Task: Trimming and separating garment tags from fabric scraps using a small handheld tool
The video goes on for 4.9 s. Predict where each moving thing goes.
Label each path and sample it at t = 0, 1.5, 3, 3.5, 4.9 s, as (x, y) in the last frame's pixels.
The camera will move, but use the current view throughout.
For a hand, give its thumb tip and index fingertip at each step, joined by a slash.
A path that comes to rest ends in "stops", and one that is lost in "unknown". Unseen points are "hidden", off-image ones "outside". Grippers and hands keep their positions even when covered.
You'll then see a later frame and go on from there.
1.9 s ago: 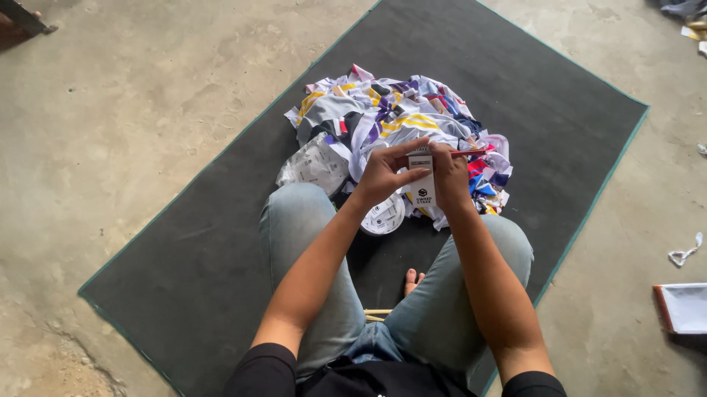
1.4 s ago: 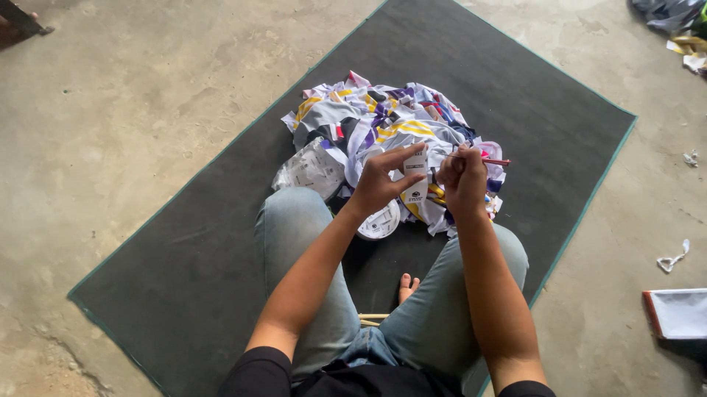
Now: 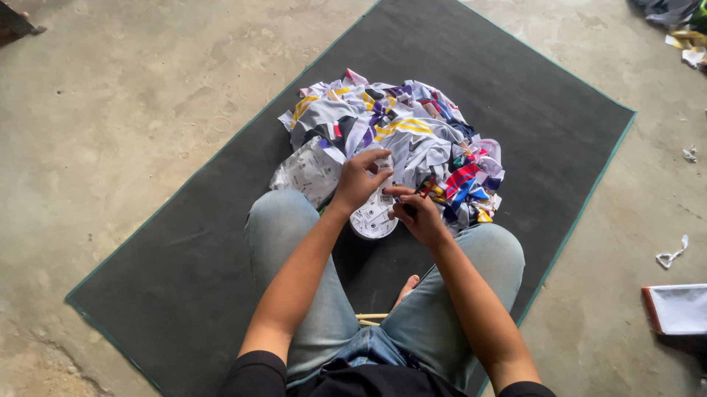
red and black thread snips: (418, 198) (390, 207) (473, 108) (530, 141) (471, 146)
white printed label strip: (383, 176) (356, 153) (416, 174) (407, 175) (417, 184)
left hand: (391, 172)/(392, 149) (360, 151)/(361, 140) (426, 177)/(421, 150) (412, 185)/(409, 158) (419, 199)/(387, 145)
right hand: (404, 200)/(387, 189) (379, 214)/(381, 217) (441, 106)/(453, 144) (489, 112)/(479, 157) (442, 151)/(417, 154)

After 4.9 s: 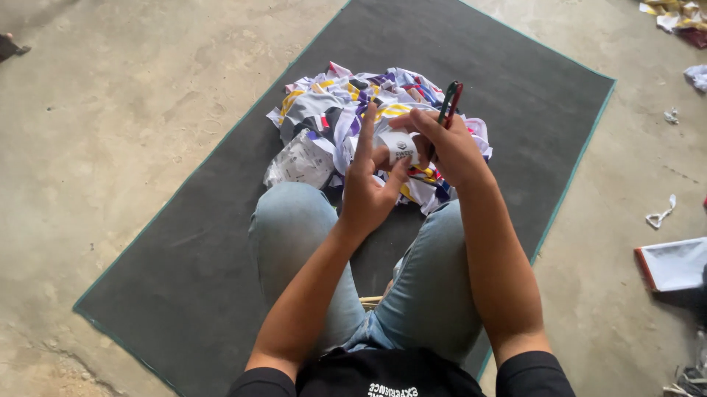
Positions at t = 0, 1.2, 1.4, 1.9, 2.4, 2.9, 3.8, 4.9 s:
red and black thread snips: (449, 108) (431, 119) (417, 122) (391, 126) (440, 148) (434, 126) (386, 116) (406, 120)
white printed label strip: (400, 149) (393, 152) (385, 148) (376, 147) (363, 164) (361, 140) (360, 136) (379, 136)
left hand: (403, 162)/(368, 111) (382, 139)/(371, 109) (378, 141)/(376, 115) (369, 134)/(369, 119) (362, 154)/(365, 139) (355, 129)/(364, 105) (365, 128)/(366, 101) (379, 137)/(379, 110)
right hand: (421, 115)/(399, 122) (392, 141)/(392, 129) (385, 146)/(386, 128) (380, 130)/(383, 131) (448, 127)/(435, 141) (423, 123)/(414, 120) (392, 135)/(393, 107) (395, 133)/(396, 131)

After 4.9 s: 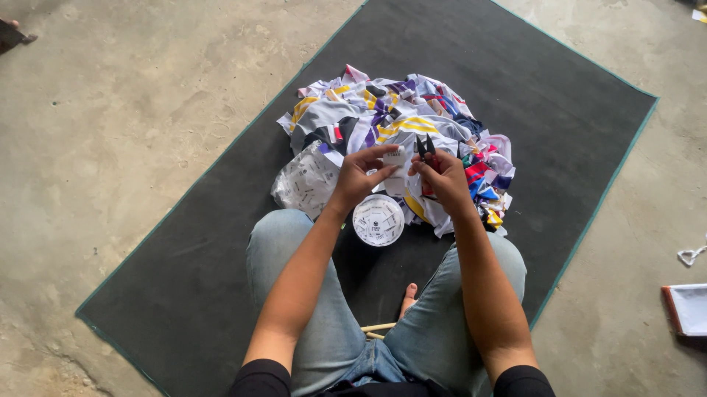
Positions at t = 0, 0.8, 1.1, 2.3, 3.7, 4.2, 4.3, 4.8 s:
red and black thread snips: (426, 151) (412, 170) (412, 171) (411, 172) (411, 172) hidden hidden hidden
white printed label strip: (395, 168) (394, 182) (394, 187) (394, 184) (394, 190) stops
left hand: (395, 170)/(398, 142) (400, 181)/(404, 148) (401, 184)/(407, 153) (401, 184)/(405, 147) (403, 189)/(407, 152) stops
right hand: (414, 165)/(415, 162) (412, 173)/(419, 178) (410, 172)/(417, 179) (411, 178)/(418, 181) (410, 176)/(416, 179) stops

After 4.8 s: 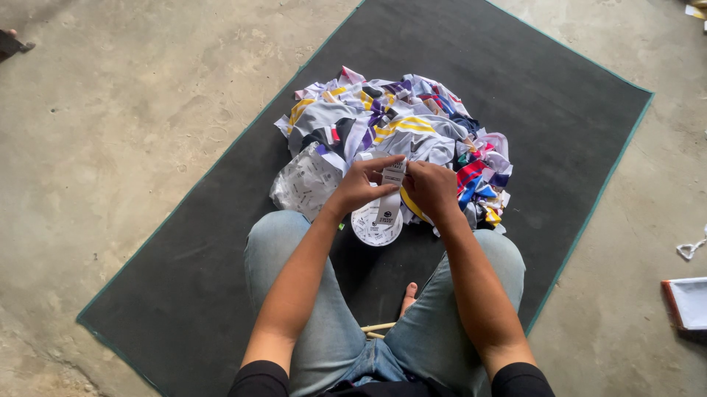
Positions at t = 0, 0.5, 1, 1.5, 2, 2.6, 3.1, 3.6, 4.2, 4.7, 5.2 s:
red and black thread snips: hidden hidden hidden hidden (416, 163) (412, 163) (431, 165) (392, 200) (411, 192) (430, 182) (451, 180)
white printed label strip: (391, 190) (391, 190) (390, 190) (389, 190) (386, 184) (383, 183) (393, 178) (370, 176) (368, 177) (374, 190) (398, 194)
left hand: (399, 189)/(403, 152) (398, 190)/(403, 154) (400, 190)/(404, 153) (399, 190)/(403, 153) (393, 179)/(395, 142) (386, 185)/(394, 148) (382, 185)/(386, 144) (361, 175)/(368, 141) (375, 185)/(375, 160) (389, 224)/(392, 210) outside
right hand: (405, 169)/(410, 175) (405, 174)/(409, 174) (405, 175)/(409, 175) (404, 174)/(408, 175) (403, 169)/(415, 179) (390, 171)/(394, 174) (411, 163)/(416, 168) (392, 208)/(395, 209) (393, 196)/(395, 192) (406, 183)/(404, 179) (426, 186)/(425, 184)

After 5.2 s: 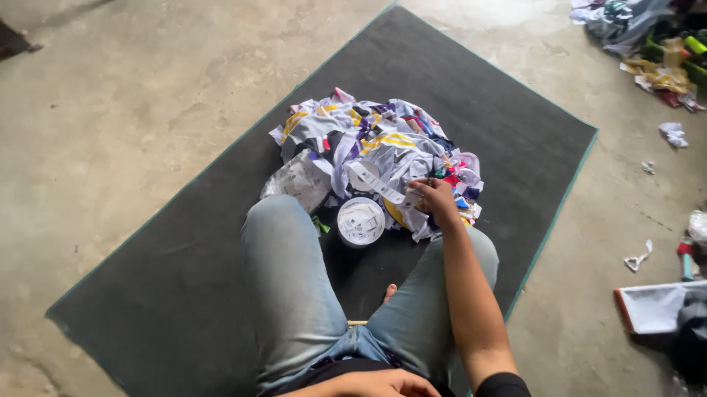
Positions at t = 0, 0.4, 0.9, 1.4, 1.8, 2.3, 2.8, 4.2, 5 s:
red and black thread snips: (433, 179) (401, 160) (452, 130) (450, 135) (473, 145) (433, 148) (399, 150) (405, 168) (385, 164)
white printed label strip: (387, 190) (389, 181) (410, 151) (410, 156) (430, 161) (369, 132) (353, 144) (355, 169) (380, 184)
left hand: outside (420, 378)/(435, 381) (360, 132)/(364, 142) (386, 142)/(390, 151) (409, 170)/(409, 160) (357, 126)/(355, 128) (310, 117)/(317, 114) (346, 169)/(343, 176) (385, 190)/(380, 181)
right hand: (412, 183)/(410, 182) (388, 171)/(386, 171) (429, 137)/(423, 128) (424, 154)/(416, 140) (451, 157)/(446, 136) (422, 136)/(437, 122) (382, 169)/(384, 154) (391, 180)/(393, 178) (379, 178)/(380, 174)

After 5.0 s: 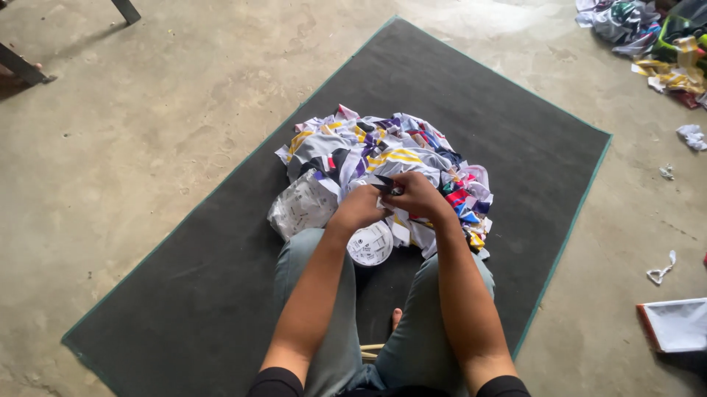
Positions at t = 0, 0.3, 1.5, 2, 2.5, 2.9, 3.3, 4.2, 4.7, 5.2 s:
red and black thread snips: (389, 185) (394, 191) (396, 204) (422, 175) (443, 150) (437, 149) (431, 158) (432, 149) (422, 150) (427, 158)
white printed label strip: (384, 205) (403, 216) (378, 222) (347, 187) (413, 158) (402, 166) (403, 158) (395, 173) (377, 169) (388, 156)
left hand: (389, 212)/(384, 202) (391, 216)/(386, 210) (355, 162)/(351, 170) (346, 120)/(339, 123) (391, 159)/(388, 155) (406, 169)/(405, 161) (408, 171)/(406, 160) (394, 163)/(396, 137) (370, 149)/(370, 134) (397, 165)/(395, 130)
right hand: (382, 199)/(384, 195) (388, 203)/(389, 196) (372, 216)/(381, 217) (356, 235)/(361, 234) (423, 148)/(428, 153) (412, 152)/(415, 156) (408, 159)/(412, 162) (414, 161)/(418, 155) (419, 157)/(412, 162) (430, 144)/(424, 160)

